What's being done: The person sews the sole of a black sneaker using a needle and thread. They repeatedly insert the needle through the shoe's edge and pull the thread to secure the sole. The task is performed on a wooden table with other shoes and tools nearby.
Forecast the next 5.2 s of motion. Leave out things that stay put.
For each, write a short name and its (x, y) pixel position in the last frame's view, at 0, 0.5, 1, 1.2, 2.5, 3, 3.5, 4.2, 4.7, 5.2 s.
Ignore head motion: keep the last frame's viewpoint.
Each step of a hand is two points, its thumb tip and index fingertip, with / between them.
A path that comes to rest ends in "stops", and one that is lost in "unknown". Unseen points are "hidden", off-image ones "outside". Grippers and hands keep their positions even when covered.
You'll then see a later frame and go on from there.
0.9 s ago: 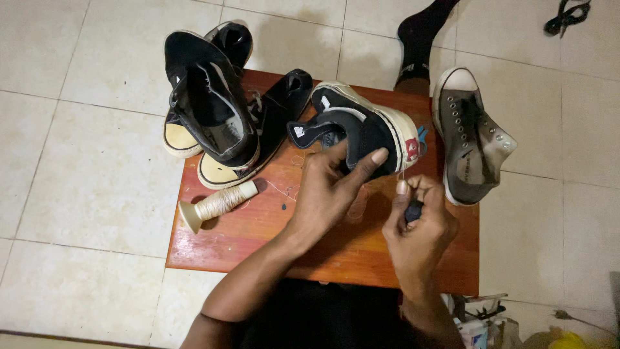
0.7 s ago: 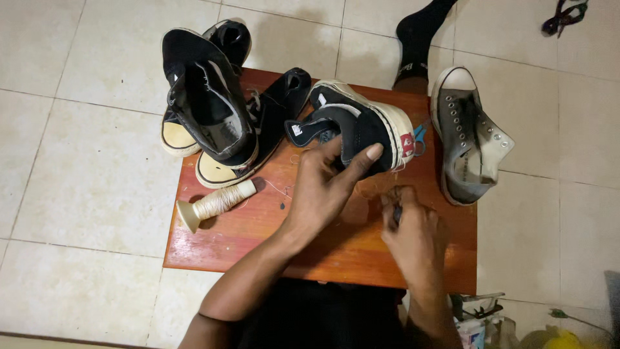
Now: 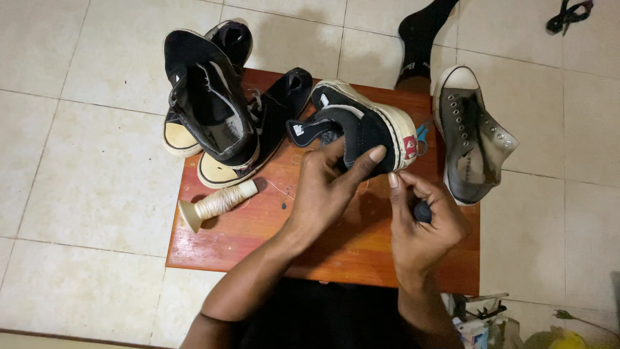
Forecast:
sewing awl with dark handle: (420, 208) (419, 207) (420, 207) (418, 209) hidden (416, 204) (406, 204) (415, 185) (424, 159) (417, 168)
strand of white thread: (387, 177) (385, 177) (387, 176) (388, 176) (368, 187) (369, 184) (371, 185) (361, 203) stops
left hand: (379, 147)/(373, 163) (378, 147)/(371, 164) (380, 150)/(374, 163) (382, 150)/(377, 163) (374, 144)/(372, 156) (374, 142)/(371, 158) (371, 142)/(369, 154) (368, 150)/(356, 166) (383, 139)/(386, 146) (358, 133)/(363, 158)
right hand: (393, 173)/(401, 175) (391, 171)/(400, 172) (396, 169)/(403, 170) (400, 171)/(406, 170) (380, 220)/(391, 223) (387, 173)/(397, 171) (392, 174)/(394, 175) (374, 185)/(427, 122) (374, 167)/(404, 112) (374, 179)/(409, 136)

